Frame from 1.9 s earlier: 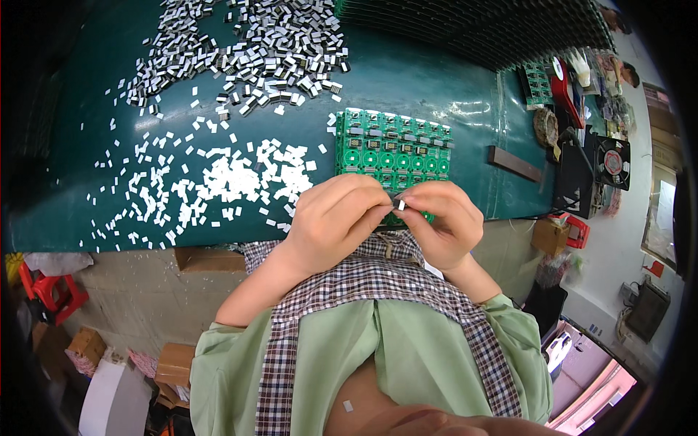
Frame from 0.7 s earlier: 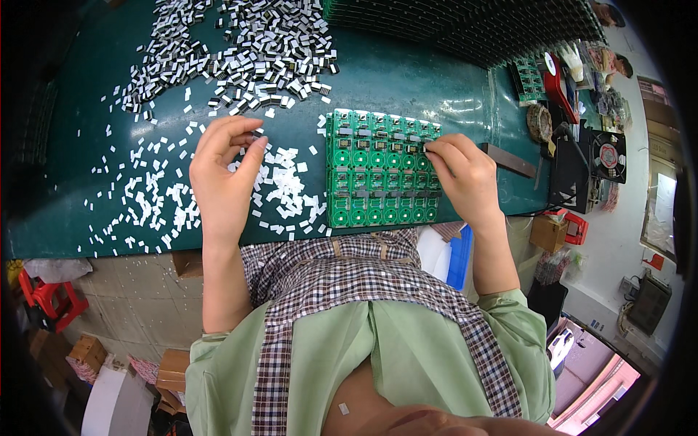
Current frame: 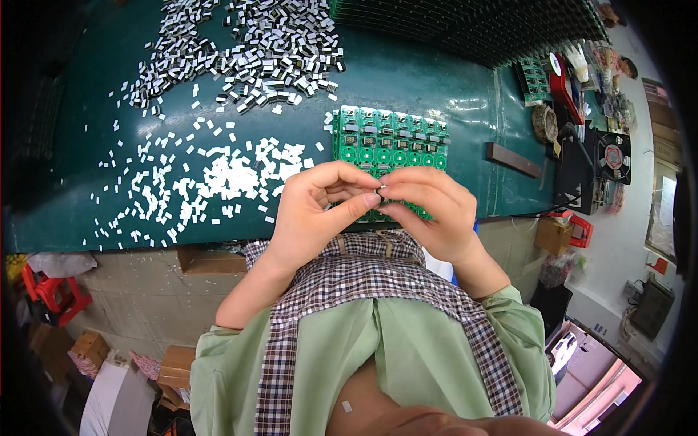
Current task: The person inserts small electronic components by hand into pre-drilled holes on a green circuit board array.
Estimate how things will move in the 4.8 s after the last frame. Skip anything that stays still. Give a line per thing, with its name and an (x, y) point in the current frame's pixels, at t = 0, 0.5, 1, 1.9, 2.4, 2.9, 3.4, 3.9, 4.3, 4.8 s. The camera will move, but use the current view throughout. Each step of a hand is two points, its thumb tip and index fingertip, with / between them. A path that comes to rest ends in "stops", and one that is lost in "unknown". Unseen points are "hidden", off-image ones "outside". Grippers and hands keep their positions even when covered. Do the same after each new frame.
small black and white component: (378, 192) (394, 203) (400, 199) (441, 151) stops
small black and white component: hidden hidden hidden (246, 116) (372, 204) (376, 210) (373, 216) (374, 189) (356, 197) (355, 195)
left hand: (372, 201)/(375, 181) (380, 207)/(379, 196) (384, 204)/(383, 197) (244, 122)/(245, 101) (361, 201)/(360, 175) (363, 214)/(359, 205) (365, 222)/(357, 210) (292, 154)/(305, 129) (268, 107)/(267, 92) (270, 111)/(266, 103)
right hand: (388, 204)/(389, 188) (383, 212)/(389, 192) (400, 203)/(408, 190) (450, 159)/(448, 150) (377, 210)/(379, 190) (373, 217)/(379, 199) (373, 223)/(377, 209) (380, 197)/(383, 189) (363, 201)/(363, 194) (363, 201)/(362, 192)

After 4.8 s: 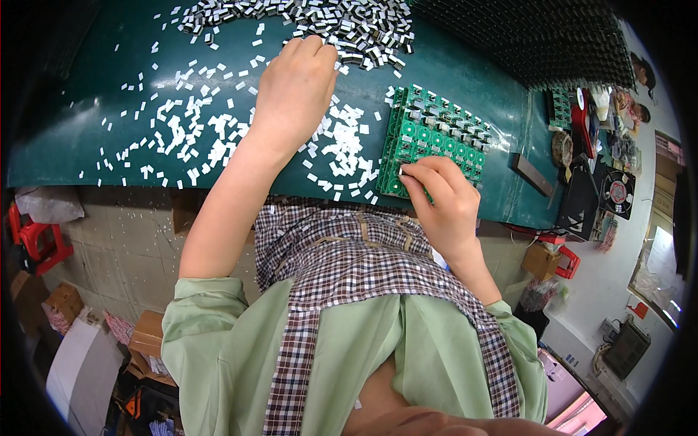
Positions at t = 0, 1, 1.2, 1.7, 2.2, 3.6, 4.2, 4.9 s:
small black and white component: hidden (415, 176) (417, 193) (422, 225) (421, 214) hidden (419, 176) (419, 176)
small black and white component: hidden hidden hidden hidden hidden (412, 194) (419, 212) (422, 212)
left hand: (331, 71)/(329, 61) (402, 183)/(405, 166) (399, 197)/(402, 182) (406, 220)/(406, 213) (406, 216)/(411, 205) (404, 191)/(413, 152) (406, 215)/(409, 204) (410, 215)/(415, 202)
right hand: (408, 178)/(410, 168) (412, 185)/(425, 167) (413, 199)/(424, 186) (417, 225)/(425, 209) (418, 219)/(428, 208) (416, 206)/(426, 185) (415, 220)/(426, 206) (418, 218)/(430, 203)

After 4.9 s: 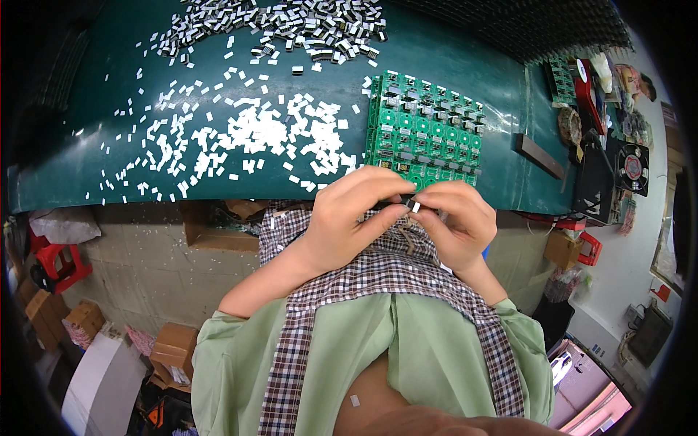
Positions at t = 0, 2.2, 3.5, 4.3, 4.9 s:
small black and white component: (413, 206) (420, 169) stops
small black and white component: hidden (427, 205) (449, 193) (434, 170) (435, 169)
left hand: (400, 210)/(402, 195) (412, 213)/(412, 198) (389, 188)/(402, 180) (313, 52)/(328, 32) (355, 152)/(363, 117)
right hand: (410, 213)/(420, 195) (423, 213)/(432, 198) (445, 194)/(451, 185) (439, 179)/(442, 169) (440, 177)/(443, 169)

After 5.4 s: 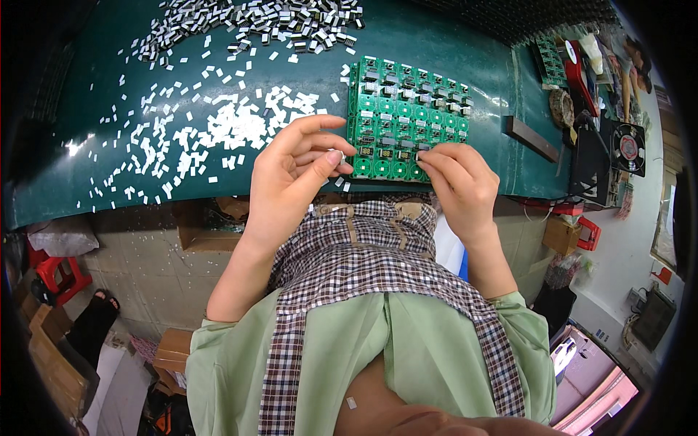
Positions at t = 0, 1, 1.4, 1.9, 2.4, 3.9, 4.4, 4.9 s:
small black and white component: (339, 158) (403, 206) (411, 204) (439, 160) stops
small black and white component: hidden hidden hidden hidden hidden (421, 207) (427, 208) (451, 160)
left hand: (335, 157)/(340, 124) (388, 207)/(390, 197) (395, 207)/(400, 193) (304, 61)/(318, 33) (289, 48)/(298, 24) (408, 208)/(406, 200) (406, 208)/(411, 203) (295, 57)/(299, 27)
right hand: (425, 164)/(428, 154) (400, 214)/(408, 196) (409, 212)/(418, 200) (445, 166)/(448, 159) (440, 166)/(442, 154) (408, 218)/(421, 199) (419, 215)/(431, 205) (456, 169)/(458, 159)

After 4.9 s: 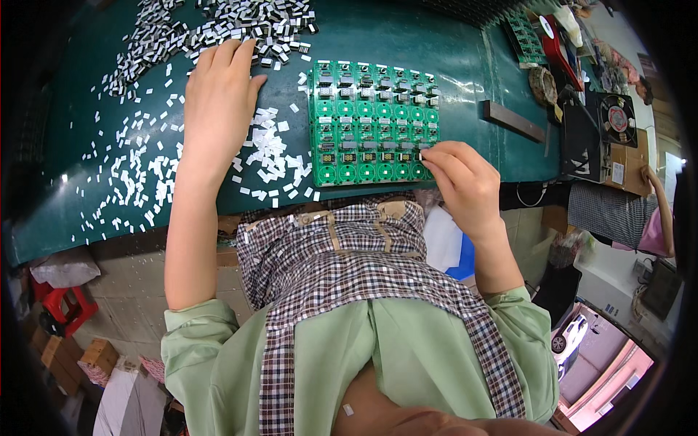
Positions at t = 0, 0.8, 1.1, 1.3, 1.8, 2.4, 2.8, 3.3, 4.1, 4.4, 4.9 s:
green circuit board array: (376, 120) (376, 120) (376, 120) (376, 120) (376, 120) (376, 120) (376, 120) (379, 124) (404, 130) (625, 51) hidden
small black and white component: hidden (361, 179) (382, 200) (395, 199) (398, 211) (405, 209) (438, 155) (435, 160) hidden hidden hidden
left hand: (253, 71)/(254, 42) (346, 175)/(349, 147) (371, 202)/(372, 181) (377, 204)/(377, 191) (384, 206)/(384, 200) (389, 212)/(392, 203) (276, 109)/(272, 90) (350, 193)/(325, 96) (364, 199)/(333, 109) unknown
right hand: (431, 162)/(431, 153) (407, 193)/(408, 165) (389, 204)/(389, 186) (393, 208)/(397, 189) (393, 213)/(397, 196) (408, 214)/(417, 205) (448, 161)/(449, 154) (444, 165)/(443, 157) (432, 190)/(471, 132) (654, 130)/(634, 81) unknown

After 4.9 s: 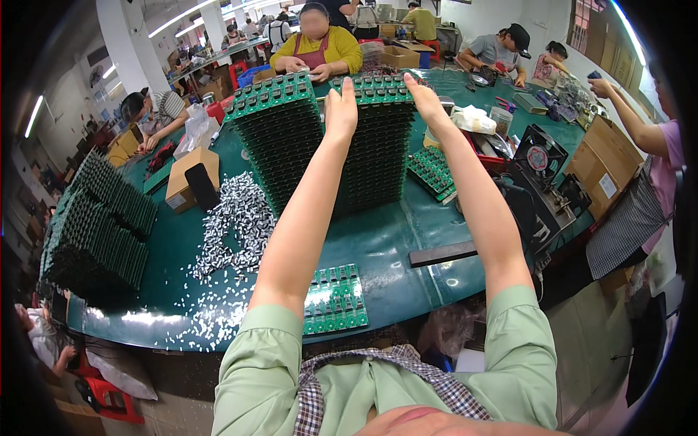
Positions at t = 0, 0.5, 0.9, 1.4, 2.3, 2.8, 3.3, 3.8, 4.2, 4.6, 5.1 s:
green circuit board array: (376, 89) (371, 97) (365, 96) (355, 98) stops
small black and white component: hidden hidden hidden hidden (285, 312) (311, 332) (311, 339) (303, 318) (305, 287) (304, 288) hidden
left hand: (345, 75)/(336, 88) (348, 87)/(325, 94) (347, 93)/(321, 92) (315, 239)/(292, 212) (278, 315)/(282, 304) (303, 335)/(300, 330) (306, 340)/(301, 337) (298, 325)/(293, 322) (248, 280)/(245, 270) (251, 282)/(248, 280) (248, 284)/(248, 274)
right hand: (405, 71)/(402, 94) (397, 81)/(399, 86) (395, 77)/(391, 86) (449, 156)/(443, 146) (294, 322)/(291, 307) (314, 338)/(314, 327) (312, 342)/(306, 331) (309, 322)/(305, 313) (312, 289)/(308, 283) stops

